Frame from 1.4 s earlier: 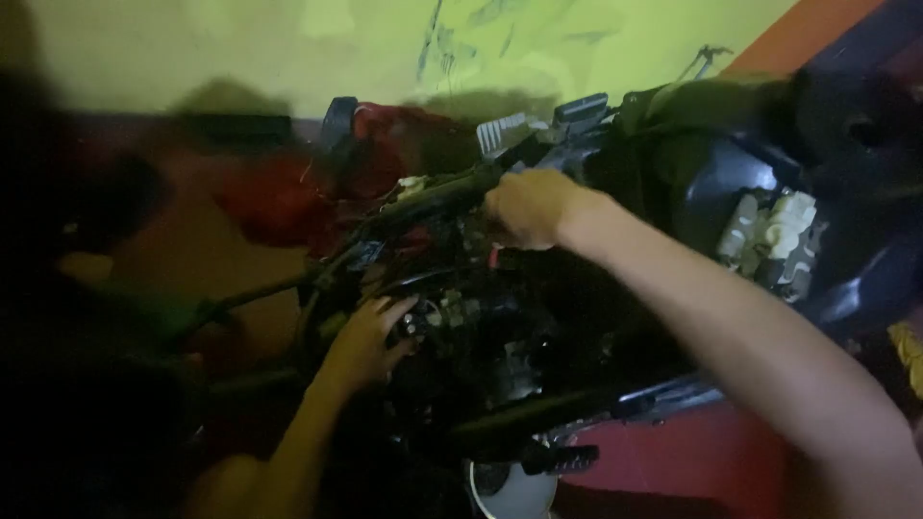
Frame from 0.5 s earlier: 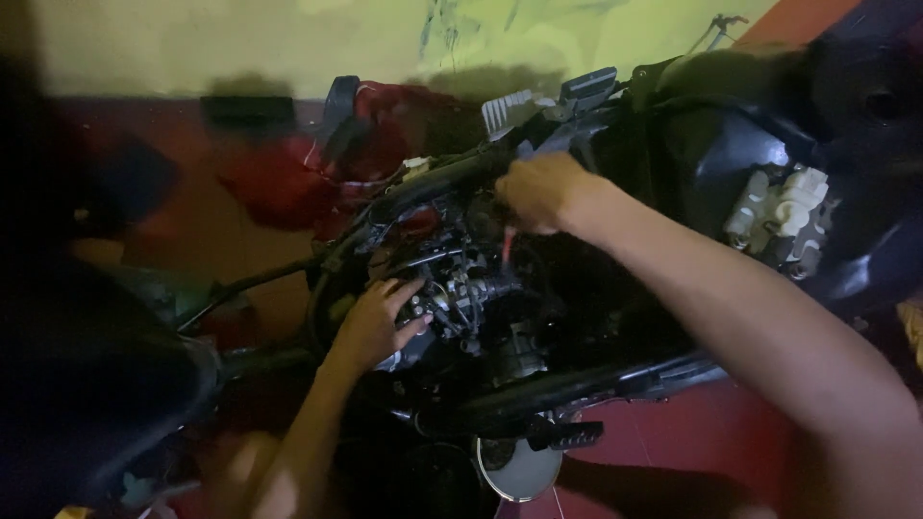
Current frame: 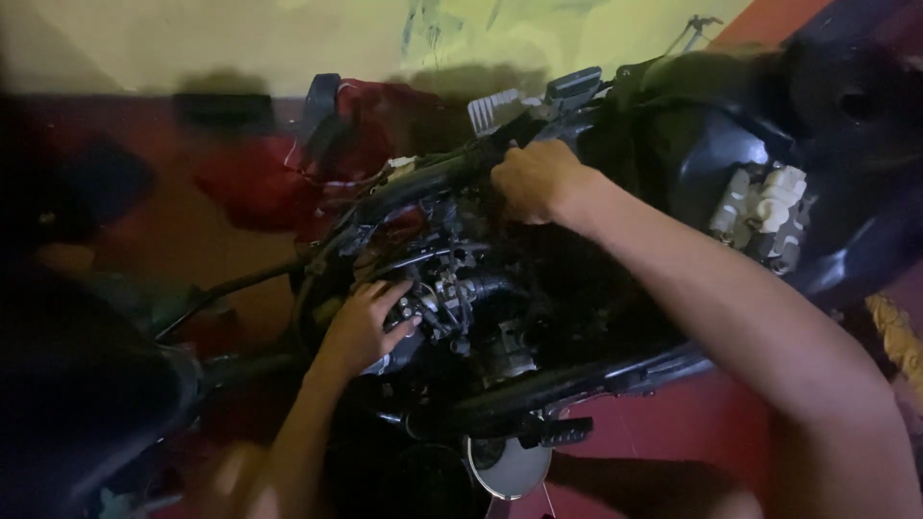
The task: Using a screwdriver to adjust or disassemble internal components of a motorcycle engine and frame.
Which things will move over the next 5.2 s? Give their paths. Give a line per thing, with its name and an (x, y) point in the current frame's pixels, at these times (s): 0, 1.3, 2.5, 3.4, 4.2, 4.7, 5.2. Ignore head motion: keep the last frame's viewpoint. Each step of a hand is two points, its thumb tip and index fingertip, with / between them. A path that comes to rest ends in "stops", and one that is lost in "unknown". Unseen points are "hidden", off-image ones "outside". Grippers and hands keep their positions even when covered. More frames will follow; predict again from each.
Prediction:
red-handled screwdriver: hidden (516, 259) (577, 167) (523, 174) (512, 143) (496, 184) (483, 187)
right hand: (514, 210)/(527, 199) (520, 255)/(529, 237) (569, 137)/(570, 122) (497, 170)/(520, 171) (502, 171)/(529, 167) (504, 207)/(521, 205) (488, 187)/(506, 186)

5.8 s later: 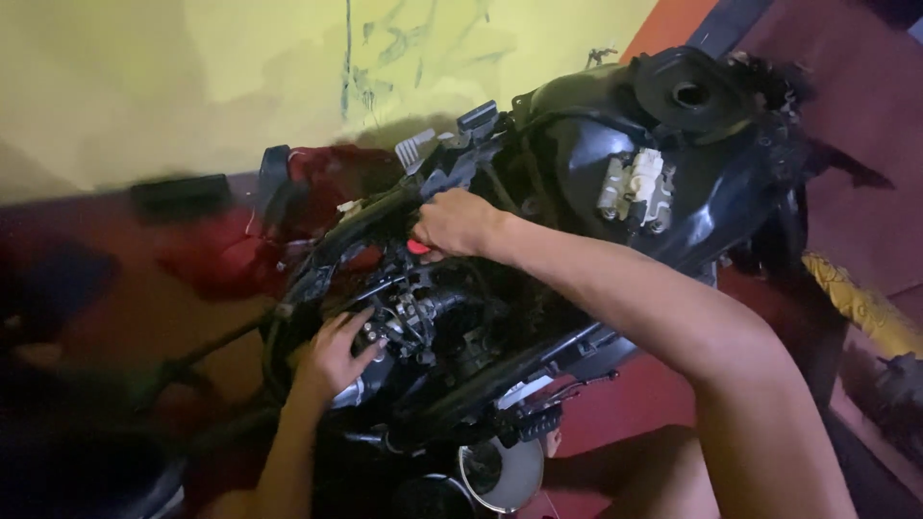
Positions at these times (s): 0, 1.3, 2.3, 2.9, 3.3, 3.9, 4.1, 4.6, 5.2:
red-handled screwdriver: (418, 247) (655, 339) (598, 330) (607, 324) (727, 342) (666, 319) (647, 313) (604, 297) (634, 308)
left hand: (379, 348)/(374, 311) (369, 328)/(365, 294) (445, 285)/(467, 250) (508, 309)/(521, 277) (572, 375)/(574, 330) (548, 374)/(547, 346) (550, 373)/(549, 344) (553, 378)/(544, 365) (542, 377)/(535, 370)
right hand: (426, 258)/(439, 239) (641, 326)/(635, 366) (601, 335)/(596, 300) (607, 323)/(612, 281) (777, 327)/(715, 324) (599, 286)/(592, 276) (608, 286)/(592, 277) (604, 305)/(591, 294) (645, 317)/(635, 304)

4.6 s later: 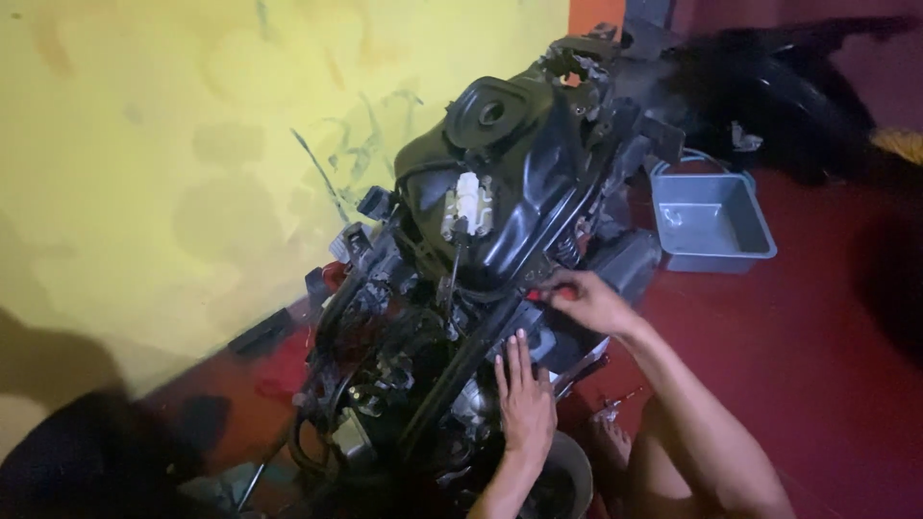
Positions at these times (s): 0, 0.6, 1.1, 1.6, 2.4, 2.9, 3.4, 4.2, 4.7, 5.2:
red-handled screwdriver: (554, 294) (568, 294) (556, 276) (531, 299) hidden hidden (547, 280) (573, 272) stops
right hand: (555, 301)/(543, 296) (579, 299)/(572, 290) (568, 283)/(559, 272) (535, 304)/(528, 308) (544, 295)/(527, 288) (546, 279)/(539, 270) (550, 287)/(538, 278) (564, 274)/(557, 264) (555, 276)/(544, 269) (559, 273)/(546, 268)

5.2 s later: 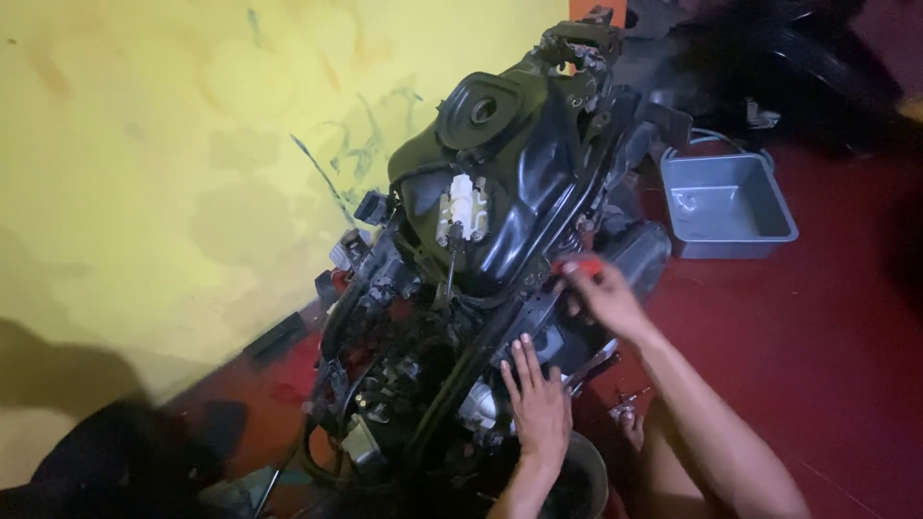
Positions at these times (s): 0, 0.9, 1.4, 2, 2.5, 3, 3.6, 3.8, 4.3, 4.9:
red-handled screwdriver: (578, 268) (589, 258) (584, 260) (575, 267) (611, 243) (627, 275) hidden hidden hidden hidden
left hand: (560, 389)/(548, 378) (571, 399)/(555, 381) (570, 398)/(555, 386) (571, 391)/(559, 380) (585, 392)/(577, 378) (571, 393)/(570, 369) (587, 399)/(573, 368) (590, 405)/(580, 378) (594, 407)/(581, 386) (595, 400)/(585, 385)
right hand: (570, 267)/(557, 262) (585, 259)/(575, 246) (581, 258)/(573, 251) (565, 278)/(559, 273) (606, 257)/(599, 233) (607, 282)/(610, 281) (594, 272)/(592, 276) (610, 270)/(612, 263) (610, 267)/(611, 244) (608, 277)/(612, 275)

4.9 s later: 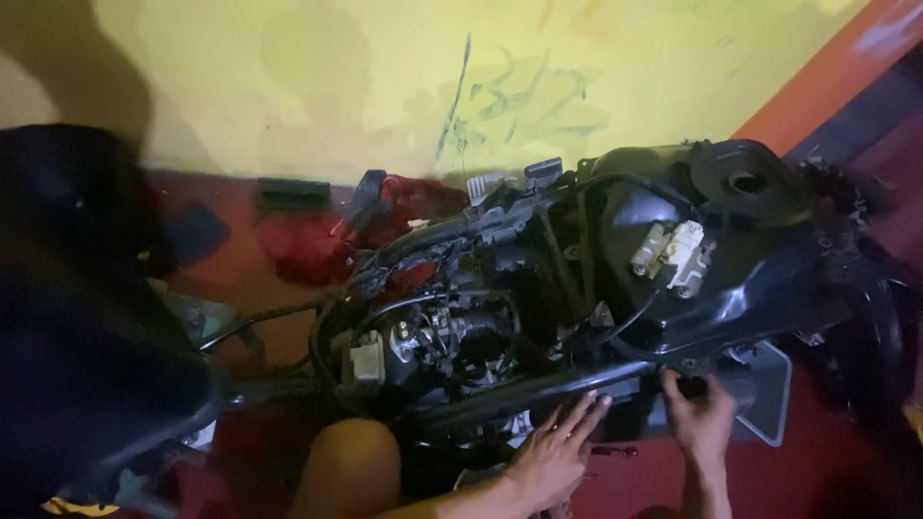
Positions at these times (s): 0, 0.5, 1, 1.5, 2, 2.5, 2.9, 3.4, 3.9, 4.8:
right hand: (667, 380)/(669, 380) (672, 377)/(681, 366) (672, 381)/(676, 367) (685, 367)/(690, 358) (687, 376)/(685, 380) (667, 375)/(666, 380) (683, 371)/(683, 375) (675, 375)/(674, 365) (685, 369)/(680, 372) (678, 378)/(683, 377)

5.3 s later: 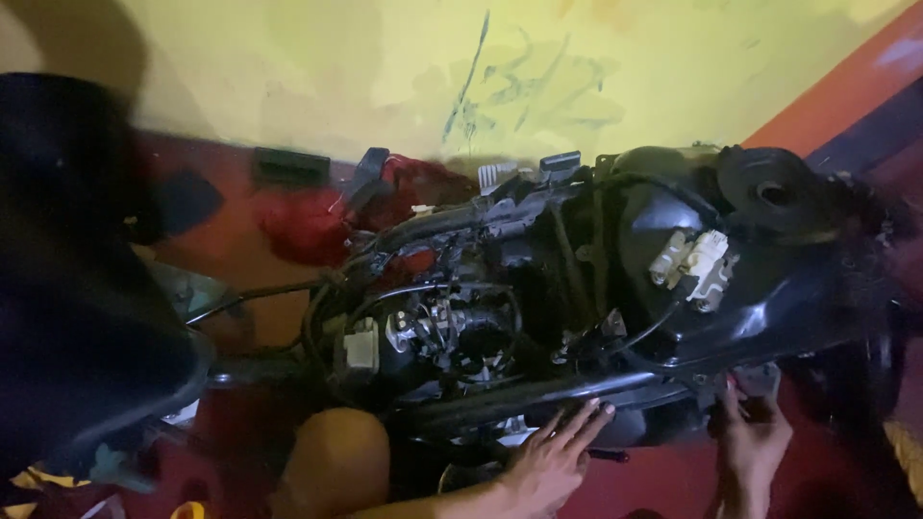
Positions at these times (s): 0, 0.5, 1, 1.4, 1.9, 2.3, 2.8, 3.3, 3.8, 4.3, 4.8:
left hand: (573, 478)/(575, 460) (577, 479)/(575, 457) (574, 475)/(571, 453) (575, 468)/(577, 442) (579, 470)/(576, 446) (574, 475)/(573, 456) (576, 476)/(575, 454) (584, 473)/(578, 453) (580, 478)/(578, 457) (577, 475)/(575, 457) (575, 489)/(581, 451)
right hand: (724, 383)/(725, 382) (701, 397)/(706, 399) (709, 385)/(710, 370) (714, 387)/(717, 369) (712, 387)/(719, 371) (692, 393)/(695, 380) (702, 388)/(703, 382) (701, 392)/(702, 388) (723, 398)/(730, 383) (721, 397)/(726, 378) (723, 379)/(734, 368)

